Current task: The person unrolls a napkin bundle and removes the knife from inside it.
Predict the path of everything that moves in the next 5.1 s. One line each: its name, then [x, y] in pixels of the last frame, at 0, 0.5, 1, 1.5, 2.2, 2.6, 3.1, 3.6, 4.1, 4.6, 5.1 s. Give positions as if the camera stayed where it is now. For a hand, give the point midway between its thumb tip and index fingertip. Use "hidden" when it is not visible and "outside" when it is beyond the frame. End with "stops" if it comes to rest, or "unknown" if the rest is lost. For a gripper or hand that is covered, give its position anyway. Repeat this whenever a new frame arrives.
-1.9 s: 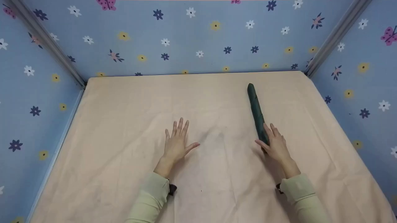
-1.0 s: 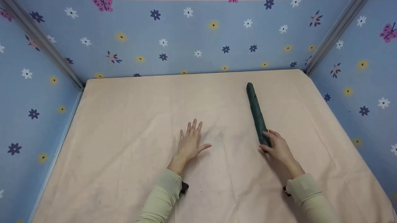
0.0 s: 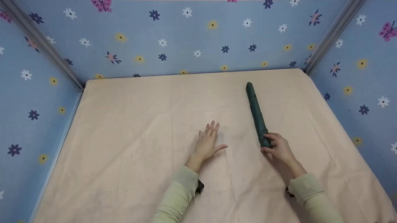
right hand: [258, 138] [259, 138] [260, 138] [261, 137] [265, 136] [268, 135] [271, 134] [273, 134] [278, 134] [280, 134] [273, 135]

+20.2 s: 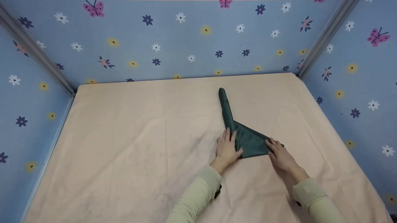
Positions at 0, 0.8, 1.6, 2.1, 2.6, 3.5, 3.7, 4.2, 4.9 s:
left hand: [234, 136] [231, 136] [226, 137] [222, 139] [224, 139] [232, 137] [232, 138] [230, 140] [226, 140]

